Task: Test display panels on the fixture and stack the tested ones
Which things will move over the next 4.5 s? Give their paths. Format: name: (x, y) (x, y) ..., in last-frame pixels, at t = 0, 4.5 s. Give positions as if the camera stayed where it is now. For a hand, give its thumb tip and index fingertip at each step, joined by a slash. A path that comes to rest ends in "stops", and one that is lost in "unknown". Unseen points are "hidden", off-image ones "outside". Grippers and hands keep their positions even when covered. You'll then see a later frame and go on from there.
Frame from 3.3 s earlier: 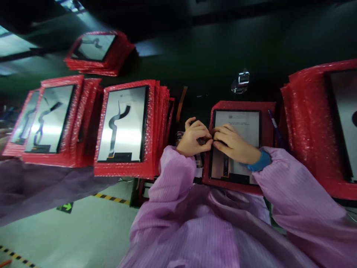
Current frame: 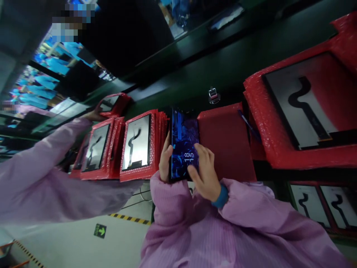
display panel with black flex cable: (185, 145) (192, 131)
left hand: (167, 144)/(171, 130) (174, 137)/(179, 139)
right hand: (186, 169)/(189, 148) (219, 101)/(223, 93)

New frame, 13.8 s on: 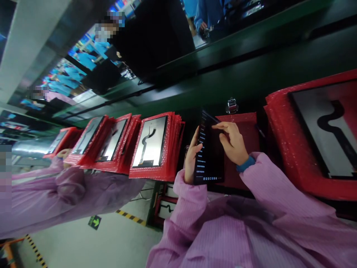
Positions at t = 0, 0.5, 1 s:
right hand: (222, 134)/(215, 127) (228, 128)/(225, 121) (221, 134)/(214, 126)

